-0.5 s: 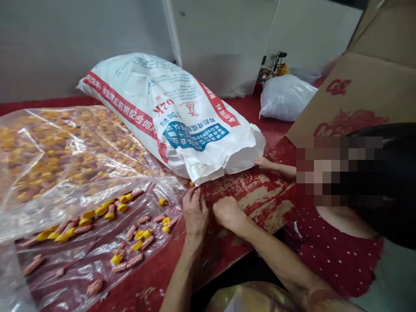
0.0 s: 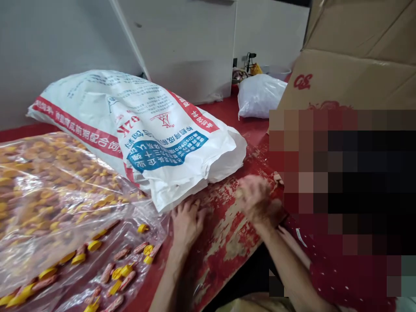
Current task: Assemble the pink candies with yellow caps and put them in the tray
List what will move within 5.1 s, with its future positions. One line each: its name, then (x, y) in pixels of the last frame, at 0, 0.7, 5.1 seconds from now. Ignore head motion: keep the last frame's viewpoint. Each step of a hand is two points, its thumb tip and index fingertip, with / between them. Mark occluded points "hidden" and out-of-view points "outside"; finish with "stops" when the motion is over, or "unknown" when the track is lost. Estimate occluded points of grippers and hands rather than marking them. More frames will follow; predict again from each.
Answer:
left hand: (202, 207)/(199, 199) (213, 211)/(216, 204) (173, 266)/(177, 254)
right hand: (238, 187)/(239, 179) (277, 180)/(285, 183) (209, 166)/(210, 162)

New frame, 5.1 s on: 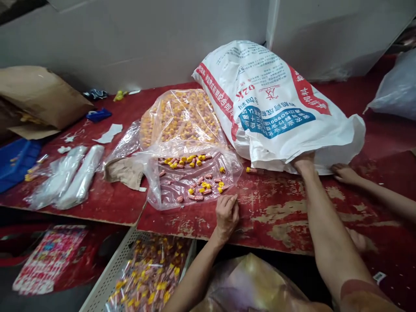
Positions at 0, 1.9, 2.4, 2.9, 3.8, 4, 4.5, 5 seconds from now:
right hand: (288, 151)/(290, 148) (269, 186)/(273, 185) (271, 185)/(274, 182) (269, 190)/(270, 187) (258, 185)/(259, 177) (256, 188)/(257, 180) stops

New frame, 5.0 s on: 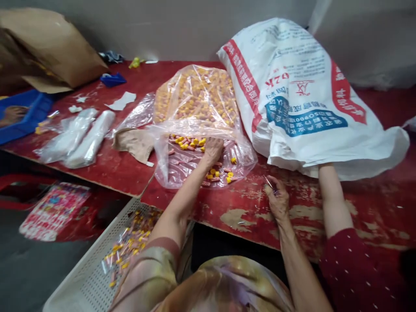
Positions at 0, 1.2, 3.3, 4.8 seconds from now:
pink candy with yellow cap: hidden (255, 191) (259, 183) (259, 183)
pink candy with yellow cap: hidden hidden (237, 194) (256, 196)
left hand: (223, 145)/(225, 146) (249, 189)/(254, 183) (252, 200)/(248, 193) unknown
right hand: (267, 186)/(268, 177) (257, 198)/(254, 188) (303, 146)/(302, 148) (284, 215)/(289, 209)

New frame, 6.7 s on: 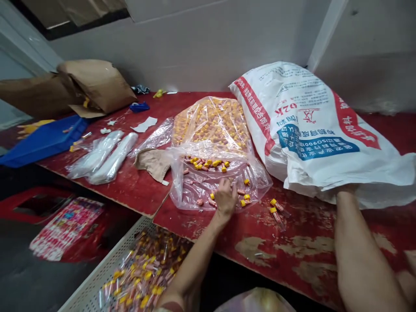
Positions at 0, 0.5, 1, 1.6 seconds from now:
pink candy with yellow cap: hidden hidden (273, 210) (297, 224)

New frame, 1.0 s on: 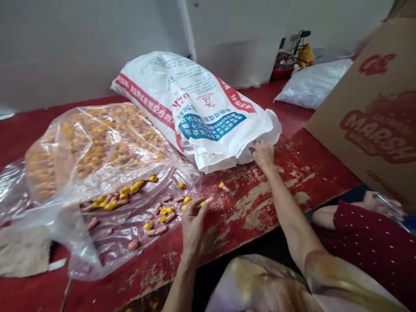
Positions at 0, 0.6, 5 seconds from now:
pink candy with yellow cap: (206, 202) (224, 200) hidden
left hand: (207, 203)/(204, 199) (225, 202)/(222, 200) (214, 237)/(207, 227)
right hand: (253, 150)/(256, 147) (239, 201)/(233, 194) (232, 242)/(225, 231)

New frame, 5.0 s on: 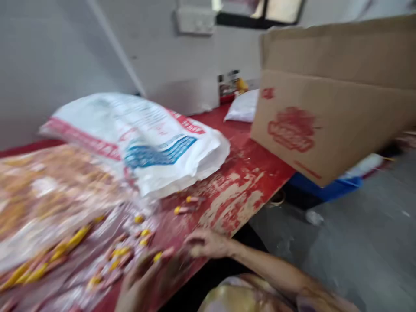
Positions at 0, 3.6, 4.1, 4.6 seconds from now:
right hand: (190, 255)/(185, 247) (186, 245)/(193, 225) (177, 237)/(185, 224) (181, 242)/(178, 234)

